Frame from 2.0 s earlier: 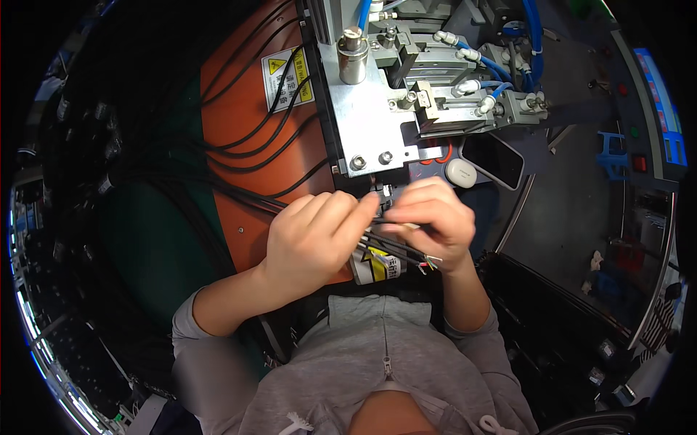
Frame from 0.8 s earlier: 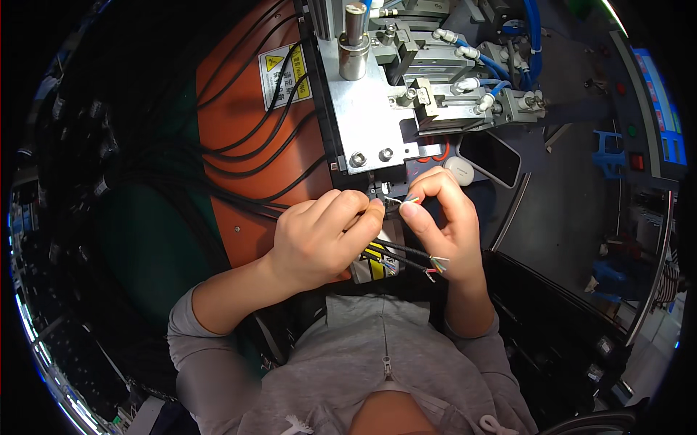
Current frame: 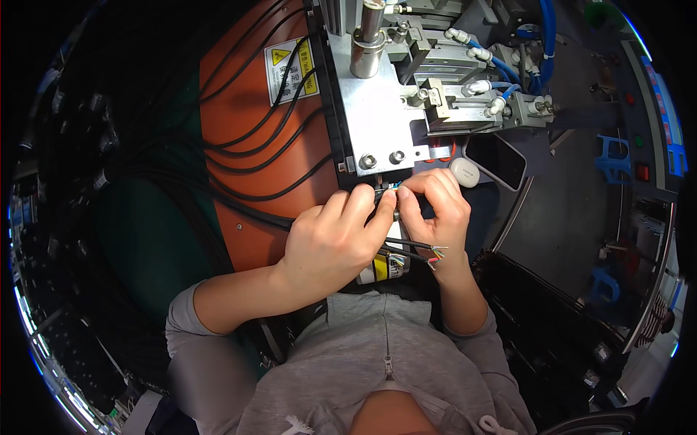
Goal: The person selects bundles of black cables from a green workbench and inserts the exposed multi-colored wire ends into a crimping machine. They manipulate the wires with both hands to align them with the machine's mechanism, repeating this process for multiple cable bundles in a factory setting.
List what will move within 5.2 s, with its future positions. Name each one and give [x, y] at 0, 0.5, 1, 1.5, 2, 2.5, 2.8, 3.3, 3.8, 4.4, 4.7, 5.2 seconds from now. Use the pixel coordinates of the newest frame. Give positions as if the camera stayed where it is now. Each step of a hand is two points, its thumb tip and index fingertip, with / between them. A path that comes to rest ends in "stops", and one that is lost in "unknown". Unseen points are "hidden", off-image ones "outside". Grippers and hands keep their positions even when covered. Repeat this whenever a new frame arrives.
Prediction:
black cable bundle with colored wire ends: [259, 214] [256, 207] [249, 207] [254, 193] [258, 193] [255, 201] [255, 200] [258, 207] [256, 208] [252, 203] [251, 196] [257, 191]
left hand: [363, 210]/[388, 191] [369, 204]/[381, 192] [339, 203]/[342, 199] [385, 232]/[390, 210] [380, 225]/[382, 213] [368, 227]/[380, 206] [368, 230]/[380, 204] [368, 217]/[393, 200] [364, 214]/[387, 192] [343, 203]/[343, 199] [367, 217]/[387, 191] [386, 237]/[385, 218]
right hand: [403, 189]/[409, 193] [400, 186]/[403, 184] [409, 221]/[420, 196] [398, 223]/[418, 218] [397, 207]/[413, 200] [407, 203]/[421, 202] [403, 205]/[413, 203] [407, 190]/[411, 189] [401, 187]/[406, 191] [399, 203]/[406, 192] [391, 233]/[396, 217] [389, 243]/[415, 226]

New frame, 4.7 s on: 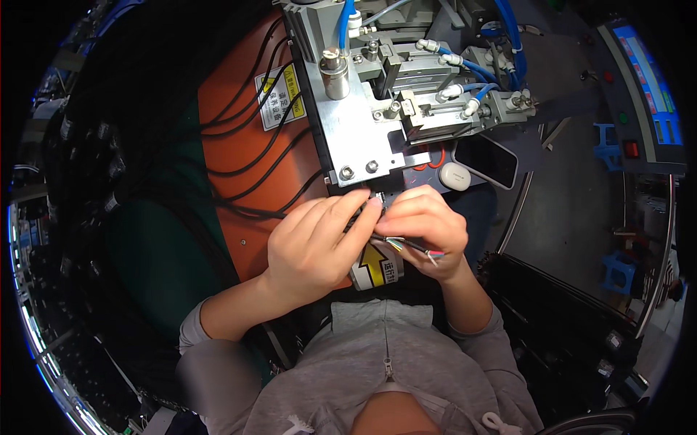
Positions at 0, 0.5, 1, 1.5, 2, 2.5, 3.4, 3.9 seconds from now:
left hand: [357, 226]/[373, 199] [376, 243]/[372, 225] [374, 235]/[368, 227] [363, 239]/[370, 222] [361, 236]/[372, 221] [361, 226]/[383, 211] [358, 222]/[373, 200] [342, 231]/[351, 210]
right hand: [382, 239]/[383, 224] [377, 248]/[399, 229] [379, 229]/[383, 214] [377, 224]/[396, 214] [384, 219]/[400, 218] [398, 205]/[404, 202] [392, 194]/[392, 197] [395, 192]/[401, 189]

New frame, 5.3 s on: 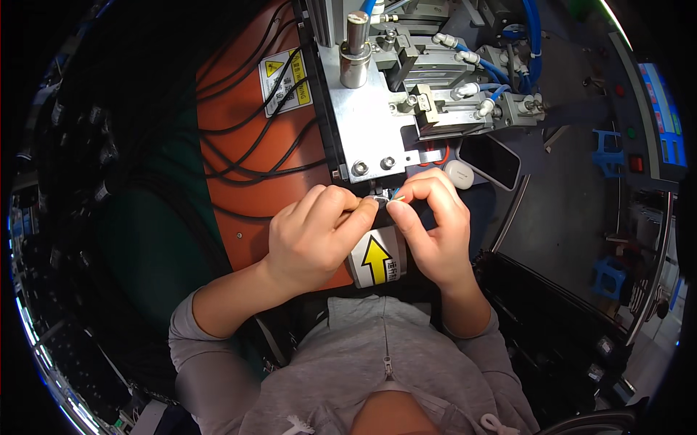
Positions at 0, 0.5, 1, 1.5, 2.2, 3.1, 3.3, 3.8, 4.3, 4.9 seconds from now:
black cable bundle with colored wire ends: [248, 215] [257, 208] [256, 208] [260, 206] [237, 206] hidden hidden hidden hidden hidden
black cable bundle with colored wire ends: [200, 232] [200, 232] [200, 232] [200, 232] [214, 185] [222, 180] [252, 193] [234, 200] [242, 207] [248, 209]
left hand: [359, 216]/[371, 201] [366, 216]/[386, 201] [365, 215]/[385, 200] [357, 216]/[364, 200] [115, 178]/[120, 177] [120, 169]/[101, 184] [269, 231]/[237, 159] [342, 223]/[364, 183] [375, 227]/[380, 205] [367, 221]/[366, 214]
right hand: [388, 204]/[402, 200] [401, 192]/[404, 191] [398, 193]/[399, 196] [402, 180]/[402, 187] [253, 265]/[237, 217] [337, 213]/[295, 220] [423, 169]/[327, 200] [388, 227]/[376, 207] [389, 225]/[404, 204] [385, 207]/[403, 202]

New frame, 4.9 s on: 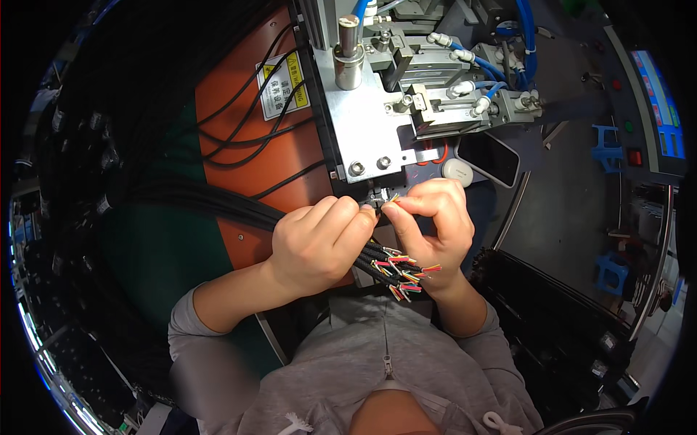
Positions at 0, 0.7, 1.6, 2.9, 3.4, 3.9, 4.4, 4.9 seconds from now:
left hand: [365, 221]/[364, 213] [363, 214]/[385, 197] [358, 215]/[369, 192] [382, 226]/[376, 203] [378, 226]/[371, 214] [361, 232]/[379, 206] [360, 215]/[383, 197] [363, 212]/[381, 194]
right hand: [383, 207]/[400, 201] [398, 191]/[402, 189] [391, 185]/[396, 187] [393, 221]/[415, 209] [383, 220]/[386, 205] [400, 220]/[406, 215] [397, 200]/[401, 199] [393, 192]/[395, 196]

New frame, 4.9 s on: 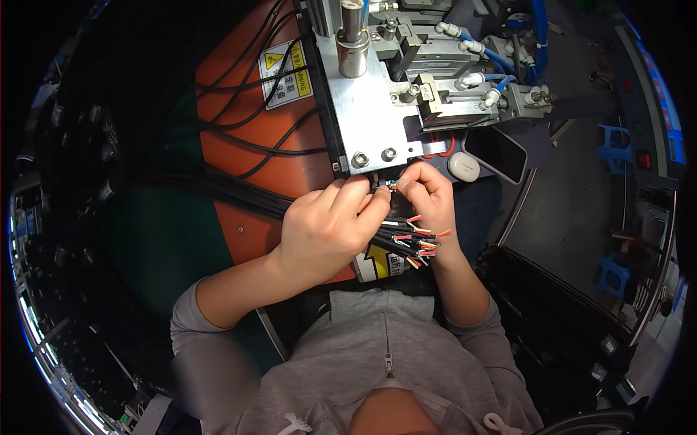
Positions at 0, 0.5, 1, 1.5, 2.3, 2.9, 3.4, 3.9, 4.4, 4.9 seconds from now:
left hand: [368, 205]/[386, 187] [356, 212]/[363, 195] [376, 218]/[374, 200] [373, 222]/[376, 208] [362, 211]/[391, 193] [360, 214]/[376, 191] [353, 212]/[366, 194] [375, 222]/[384, 200] [381, 233]/[396, 200] [376, 219]/[375, 200]
right hand: [398, 185]/[400, 189] [396, 237]/[394, 219] [392, 221]/[412, 196] [388, 205]/[405, 199] [403, 183]/[408, 182] [399, 184]/[397, 189] [397, 182]/[403, 178] [412, 230]/[410, 213] [396, 238]/[396, 224] [390, 202]/[400, 190]

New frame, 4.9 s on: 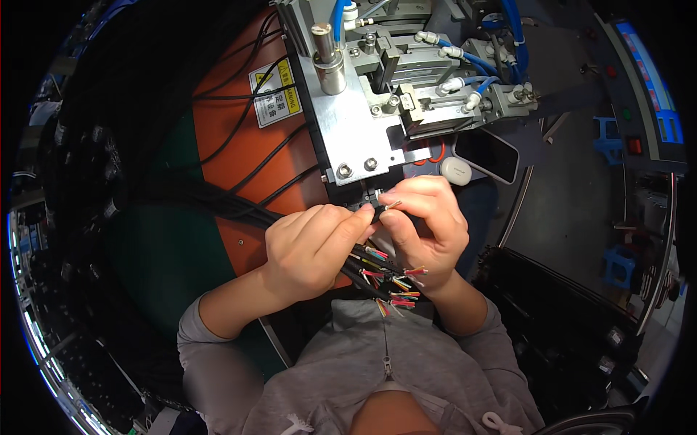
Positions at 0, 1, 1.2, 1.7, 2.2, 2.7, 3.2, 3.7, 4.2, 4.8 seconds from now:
black cable bundle with colored wire ends: [243, 211] [248, 213] [250, 215] [252, 223] [249, 218] [244, 215] [242, 213] [245, 217] [249, 223] [247, 217]
left hand: [367, 227]/[364, 208] [364, 231]/[387, 212] [363, 225]/[389, 212] [348, 219]/[372, 199] [347, 223]/[355, 206] [376, 231]/[384, 205] [370, 231]/[366, 213] [357, 226]/[366, 210] [358, 218]/[377, 199] [357, 215]/[371, 196]
right hand: [379, 209]/[387, 197] [400, 204]/[401, 200] [400, 204]/[402, 201] [391, 192]/[396, 192] [385, 188]/[391, 190] [389, 223]/[397, 208] [380, 223]/[384, 208] [388, 209]/[400, 204] [392, 192]/[396, 192] [392, 190]/[390, 199]

